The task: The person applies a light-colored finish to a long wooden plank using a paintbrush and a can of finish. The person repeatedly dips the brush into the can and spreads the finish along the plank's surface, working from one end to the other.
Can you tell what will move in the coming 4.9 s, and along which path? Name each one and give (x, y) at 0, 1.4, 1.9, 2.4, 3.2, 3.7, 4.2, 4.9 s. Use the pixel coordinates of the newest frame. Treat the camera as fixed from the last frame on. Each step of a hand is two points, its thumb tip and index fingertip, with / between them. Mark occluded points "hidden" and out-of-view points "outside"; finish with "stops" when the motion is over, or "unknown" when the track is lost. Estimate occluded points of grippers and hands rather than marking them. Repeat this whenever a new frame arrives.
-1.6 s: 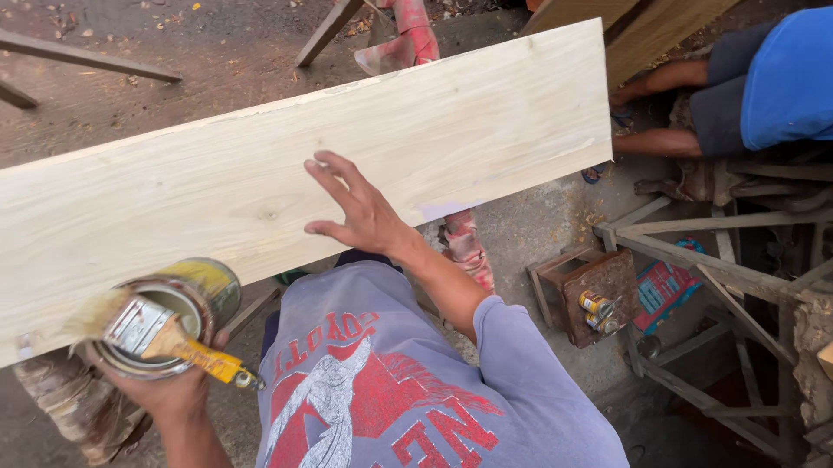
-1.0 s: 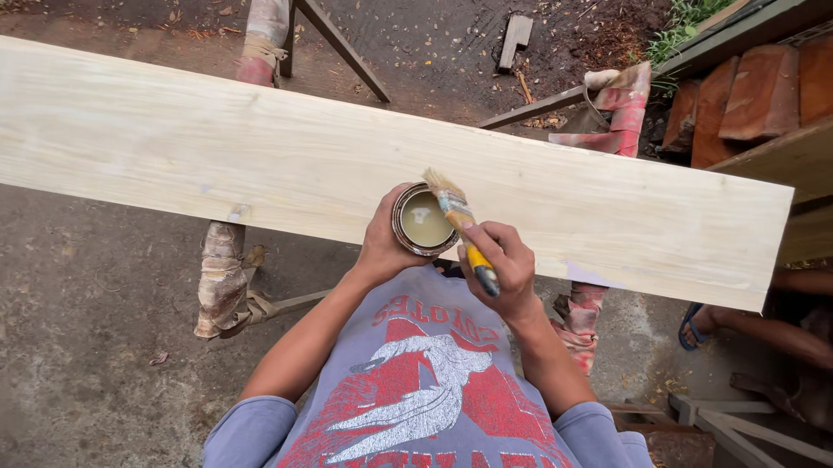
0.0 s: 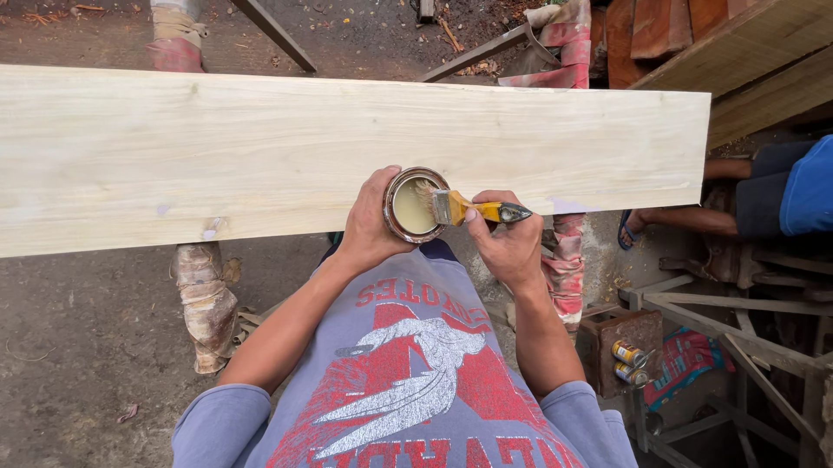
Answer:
open metal can of finish: (416, 204) (413, 189) (416, 189) (424, 182) (452, 165) (461, 170) (463, 166) (472, 192)
yellow-handled paintbrush: (466, 208) (493, 135) (480, 116) (529, 124) (672, 119) (679, 139) (661, 187) (624, 216)
left hand: (421, 238)/(393, 169) (441, 219)/(391, 158) (443, 219)/(393, 157) (453, 215)/(396, 154) (476, 205)/(433, 143) (486, 206)/(441, 143) (484, 205)/(448, 142) (477, 231)/(459, 156)
right hand: (468, 209)/(476, 199) (509, 139)/(512, 131) (492, 120)/(494, 114) (548, 125)/(551, 123) (660, 115)/(658, 116) (685, 130)/(683, 132) (673, 188)/(671, 190) (637, 225)/(642, 217)

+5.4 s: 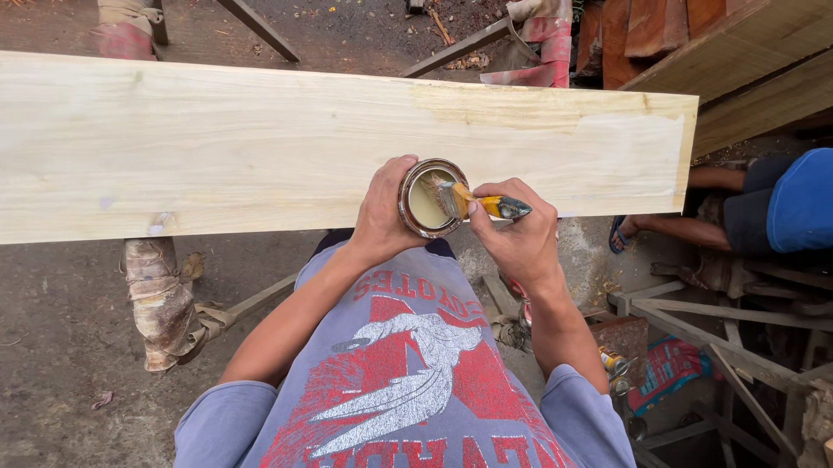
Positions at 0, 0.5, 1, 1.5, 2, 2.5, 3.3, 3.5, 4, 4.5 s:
open metal can of finish: (433, 198) (427, 192) (383, 175) (388, 178) (390, 175) (407, 170) (422, 166) (423, 166) (408, 171) (390, 174)
yellow-handled paintbrush: (471, 202) (502, 201) (518, 192) (495, 186) (545, 198) (592, 184) (659, 181) (646, 179) (556, 192) (505, 198)
left hand: (437, 227)/(412, 158) (436, 226)/(406, 153) (413, 212)/(360, 147) (415, 217)/(359, 152) (416, 216)/(366, 148) (428, 215)/(382, 143) (444, 213)/(398, 139) (443, 215)/(402, 141) (434, 216)/(385, 146) (418, 219)/(359, 151)
right hand: (473, 200)/(478, 189) (508, 201)/(512, 193) (529, 194)/(530, 190) (494, 200)/(498, 192) (538, 206)/(544, 199) (579, 189)/(583, 184) (658, 176)/(660, 175) (657, 185)/(656, 186) (564, 199)/(570, 189) (504, 210)/(510, 202)

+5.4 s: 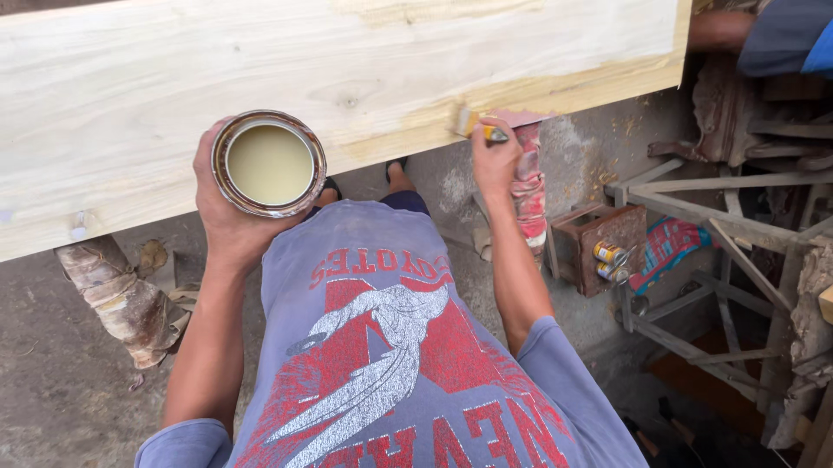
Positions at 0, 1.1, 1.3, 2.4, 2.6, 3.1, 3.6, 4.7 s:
open metal can of finish: (268, 164) (284, 175) (279, 177) (211, 165) (223, 160) (221, 160) (232, 155) (237, 150)
yellow-handled paintbrush: (479, 126) (323, 173) (316, 174) (528, 77) (393, 92) (504, 42) (558, 33) (607, 46)
left hand: (318, 202)/(226, 130) (311, 209)/(231, 133) (307, 209)/(224, 134) (276, 200)/(150, 139) (282, 200)/(160, 138) (281, 200)/(160, 137) (294, 193)/(177, 126) (295, 194)/(182, 120)
right hand: (471, 125)/(474, 121) (314, 171)/(322, 160) (312, 171)/(321, 158) (527, 80)/(530, 74) (410, 106)/(413, 93) (506, 46)/(507, 40) (583, 28)/(584, 25) (586, 51)/(588, 43)

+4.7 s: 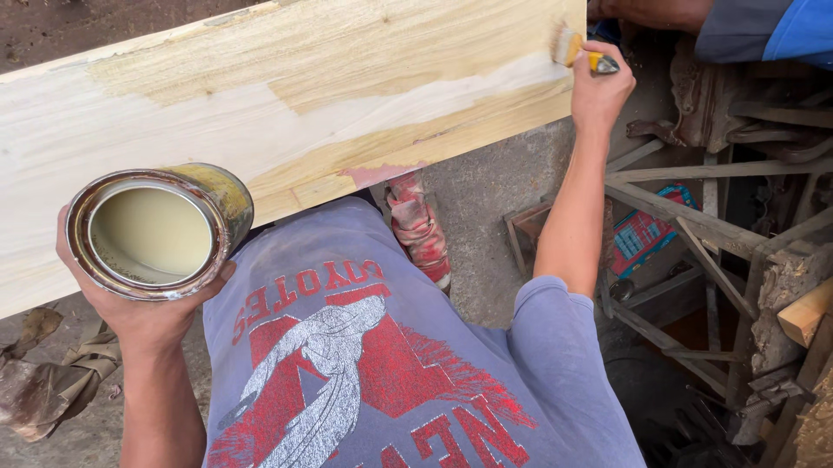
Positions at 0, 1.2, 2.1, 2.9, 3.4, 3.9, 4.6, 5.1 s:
open metal can of finish: (158, 230) (186, 219) (173, 234) (121, 266) (113, 304) (126, 300) outside outside
yellow-handled paintbrush: (582, 53) (549, 61) (414, 86) (254, 268) (83, 357) (236, 299) (380, 137) (232, 138)
left hand: (233, 265)/(84, 210) (253, 255)/(115, 195) (253, 264)/(109, 229) (181, 294)/(36, 241) (173, 316)/(4, 290) (190, 319)/(34, 279) (32, 350)/outside outside
right hand: (558, 59)/(561, 50) (544, 67)/(549, 57) (426, 92)/(426, 86) (251, 271)/(261, 248) (81, 361)/(77, 343) (247, 297)/(249, 279) (373, 141)/(379, 133) (235, 142)/(238, 130)

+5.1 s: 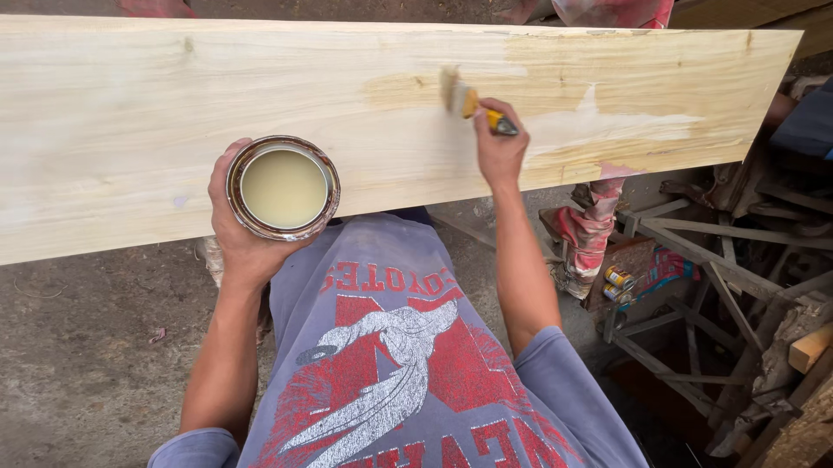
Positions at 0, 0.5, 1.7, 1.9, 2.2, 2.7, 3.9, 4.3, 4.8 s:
open metal can of finish: (282, 189) (275, 190) (350, 148) (371, 141) (414, 133) (446, 135) (480, 145) (455, 159) (455, 171)
yellow-handled paintbrush: (476, 107) (392, 71) (450, 86) (547, 104) (535, 108) (626, 116) (551, 145) (622, 127) (533, 200)
left hand: (330, 222)/(233, 147) (322, 220)/(219, 148) (385, 197)/(314, 111) (402, 188)/(343, 101) (436, 181)/(393, 93) (465, 180)/(430, 96) (495, 193)/(467, 107) (464, 200)/(445, 115) (458, 208)/(442, 127)
right hand: (480, 111)/(483, 102) (416, 78)/(415, 70) (460, 97)/(465, 88) (549, 105)/(548, 103) (535, 116)/(541, 106) (612, 117)/(623, 109) (544, 150)/(550, 144) (607, 126)/(612, 123) (540, 199)/(546, 188)

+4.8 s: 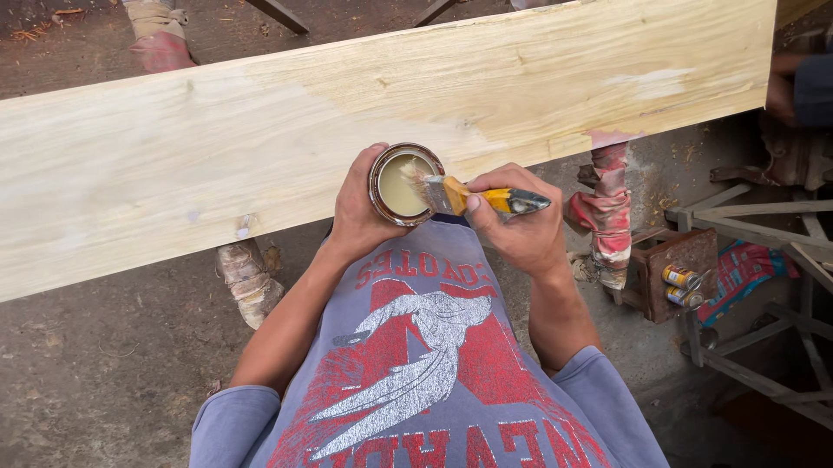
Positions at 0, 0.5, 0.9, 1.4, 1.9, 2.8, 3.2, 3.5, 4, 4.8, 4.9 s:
open metal can of finish: (406, 185) (419, 191) (406, 185) (360, 182) (378, 207) (290, 219) (226, 253) (209, 275) (224, 286) (249, 259) (256, 260)
yellow-handled paintbrush: (469, 198) (453, 191) (458, 187) (510, 149) (532, 135) (584, 122) (539, 155) (452, 193) (545, 160) (494, 132) (400, 157)
left hand: (421, 220)/(380, 147) (427, 221)/(392, 153) (419, 216)/(380, 147) (397, 216)/(333, 150) (417, 240)/(341, 182) (341, 255)/(247, 199) (288, 285)/(175, 242) (270, 299)/(153, 275) (283, 303)/(175, 271) (310, 286)/(205, 253) (314, 286)/(208, 254)
right hand: (474, 195)/(479, 184) (451, 193)/(456, 182) (459, 190)/(465, 179) (525, 147)/(523, 141) (528, 147)/(532, 137) (582, 126)/(587, 117) (528, 165)/(532, 155) (448, 201)/(450, 192) (535, 159)/(539, 153) (485, 141)/(491, 134) (402, 169)/(406, 161)

